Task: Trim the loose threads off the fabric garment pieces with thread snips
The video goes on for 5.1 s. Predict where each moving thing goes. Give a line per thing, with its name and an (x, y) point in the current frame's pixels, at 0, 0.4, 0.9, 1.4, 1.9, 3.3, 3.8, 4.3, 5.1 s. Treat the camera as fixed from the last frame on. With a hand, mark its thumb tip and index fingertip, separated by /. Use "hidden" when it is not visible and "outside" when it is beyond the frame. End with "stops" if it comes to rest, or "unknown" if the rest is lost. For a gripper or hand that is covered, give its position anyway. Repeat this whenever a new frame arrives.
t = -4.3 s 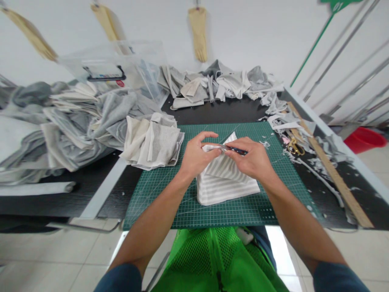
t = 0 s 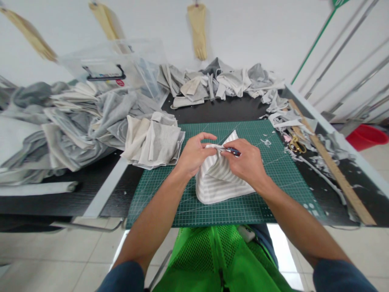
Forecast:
right hand: (224, 152)/(223, 150) (227, 148)/(228, 144) (227, 151)/(230, 146) (224, 152)/(223, 145) (225, 150)/(221, 145) (228, 158)/(225, 154) stops

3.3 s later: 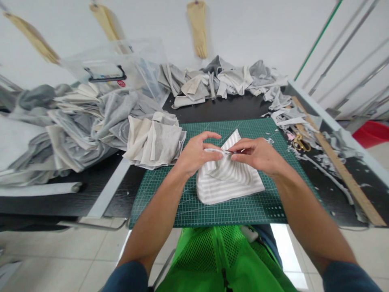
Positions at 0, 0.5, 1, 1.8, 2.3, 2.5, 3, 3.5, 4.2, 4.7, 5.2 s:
dark-handled thread snips: (237, 151) (236, 152) (236, 151) (236, 153) (235, 153) (236, 153) (235, 152) (236, 149) (244, 142) (238, 146) (235, 149)
left hand: (225, 157)/(221, 139) (224, 155)/(221, 138) (224, 155)/(220, 138) (224, 156)/(221, 138) (224, 157)/(221, 138) (225, 157)/(221, 138) (225, 157)/(222, 138) (223, 155)/(220, 144) (218, 149)/(205, 147) (217, 148)/(207, 140) (219, 145)/(211, 136)
right hand: (230, 158)/(227, 153) (226, 158)/(225, 152) (227, 157)/(225, 153) (226, 156)/(225, 154) (226, 157)/(224, 155) (226, 155)/(224, 155) (226, 154)/(224, 154) (228, 155)/(230, 151) (235, 147)/(236, 142) (229, 149)/(229, 140) (228, 149)/(226, 143)

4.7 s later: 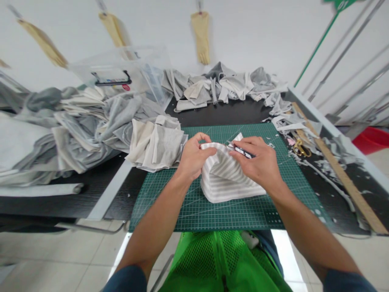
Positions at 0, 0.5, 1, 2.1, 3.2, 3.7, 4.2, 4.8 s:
left hand: (219, 152)/(210, 144) (221, 149)/(214, 141) (222, 151)/(215, 140) (223, 154)/(218, 141) (224, 154)/(218, 140) (226, 154)/(220, 140) (227, 155)/(221, 141) (227, 157)/(223, 142)
right hand: (231, 153)/(231, 144) (229, 154)/(228, 148) (231, 152)/(227, 148) (231, 153)/(226, 151) (234, 156)/(232, 151) (230, 158)/(229, 153) stops

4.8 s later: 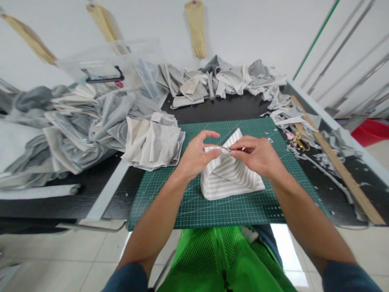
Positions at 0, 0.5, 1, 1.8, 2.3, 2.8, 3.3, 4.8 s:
dark-handled thread snips: (239, 149) (237, 152) (238, 148) (245, 148) (242, 140) (235, 141) stops
left hand: (224, 153)/(220, 138) (227, 157)/(225, 138) (228, 157)/(225, 137) (216, 157)/(204, 155) (216, 145)/(212, 136) (214, 146)/(214, 134) stops
right hand: (229, 153)/(227, 152) (227, 156)/(225, 153) (229, 152)/(229, 149) (230, 155)/(231, 155) (236, 145)/(232, 135) (236, 144)/(226, 136) (237, 143)/(228, 137) (238, 144)/(228, 140)

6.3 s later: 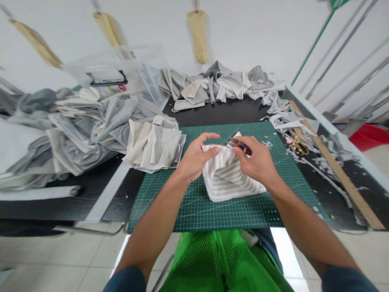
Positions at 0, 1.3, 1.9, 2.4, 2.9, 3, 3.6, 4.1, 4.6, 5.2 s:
dark-handled thread snips: (239, 145) (233, 149) (232, 150) (233, 150) (237, 147) (237, 146) (233, 149) stops
right hand: (235, 149)/(231, 141) (234, 151)/(226, 144) (233, 152)/(224, 144) (234, 151)/(226, 146) (234, 150)/(230, 143) (234, 150)/(230, 141) (235, 151)/(224, 141) (235, 152)/(225, 143) stops

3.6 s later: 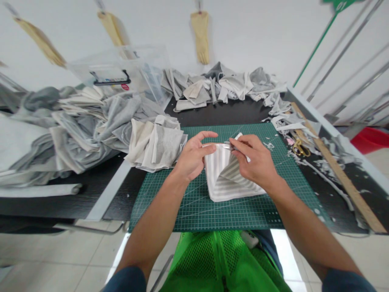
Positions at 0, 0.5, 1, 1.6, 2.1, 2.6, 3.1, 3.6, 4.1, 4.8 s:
left hand: (220, 147)/(216, 137) (221, 147)/(217, 136) (222, 149)/(218, 137) (221, 152)/(219, 137) (225, 153)/(222, 138) (221, 149)/(215, 136) (223, 151)/(217, 137) (223, 153)/(218, 137) stops

